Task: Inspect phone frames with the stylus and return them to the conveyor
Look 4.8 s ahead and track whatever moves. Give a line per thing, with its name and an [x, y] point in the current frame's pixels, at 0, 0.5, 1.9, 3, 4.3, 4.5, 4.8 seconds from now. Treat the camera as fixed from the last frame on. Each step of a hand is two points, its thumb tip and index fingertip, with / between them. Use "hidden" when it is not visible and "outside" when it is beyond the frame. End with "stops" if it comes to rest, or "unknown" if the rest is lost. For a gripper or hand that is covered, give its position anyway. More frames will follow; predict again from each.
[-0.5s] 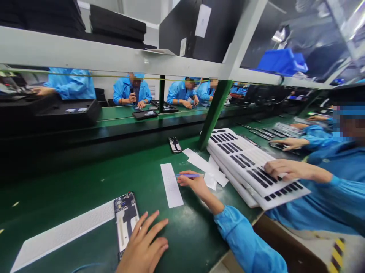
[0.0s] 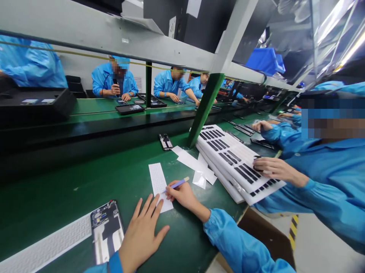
purple stylus: [176, 185] [177, 185] [121, 204] [134, 196] [112, 207] [138, 218] [160, 237]
left hand: [167, 225]/[167, 201] [166, 225]/[166, 200] [98, 249]/[94, 220] [90, 255]/[85, 225] [86, 262]/[86, 231] outside/[104, 250] outside/[126, 248]
right hand: [165, 187]/[167, 190] [166, 187]/[167, 191] [101, 217]/[109, 215] [118, 199]/[122, 202] [89, 219]/[100, 219] [119, 223]/[124, 221] [143, 240]/[145, 238]

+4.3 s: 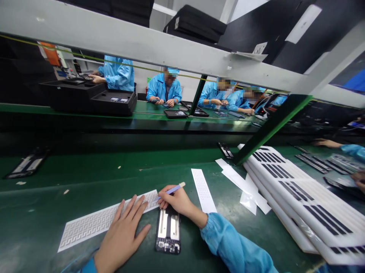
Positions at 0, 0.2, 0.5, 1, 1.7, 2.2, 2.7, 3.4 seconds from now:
purple stylus: [172, 190] [196, 208] [214, 235] [206, 232] [206, 232] [205, 233] stops
left hand: [148, 224]/[150, 201] [154, 238]/[164, 222] [169, 246]/[180, 229] [173, 252]/[175, 237] [174, 254]/[179, 238] [171, 251]/[180, 244] [173, 252]/[178, 242] [171, 251]/[178, 240]
right hand: [158, 192]/[160, 196] [182, 205]/[180, 206] [200, 229]/[196, 229] [193, 234]/[190, 234] [190, 234]/[187, 236] [189, 235]/[187, 236] [190, 238]/[188, 240] [188, 235]/[187, 240]

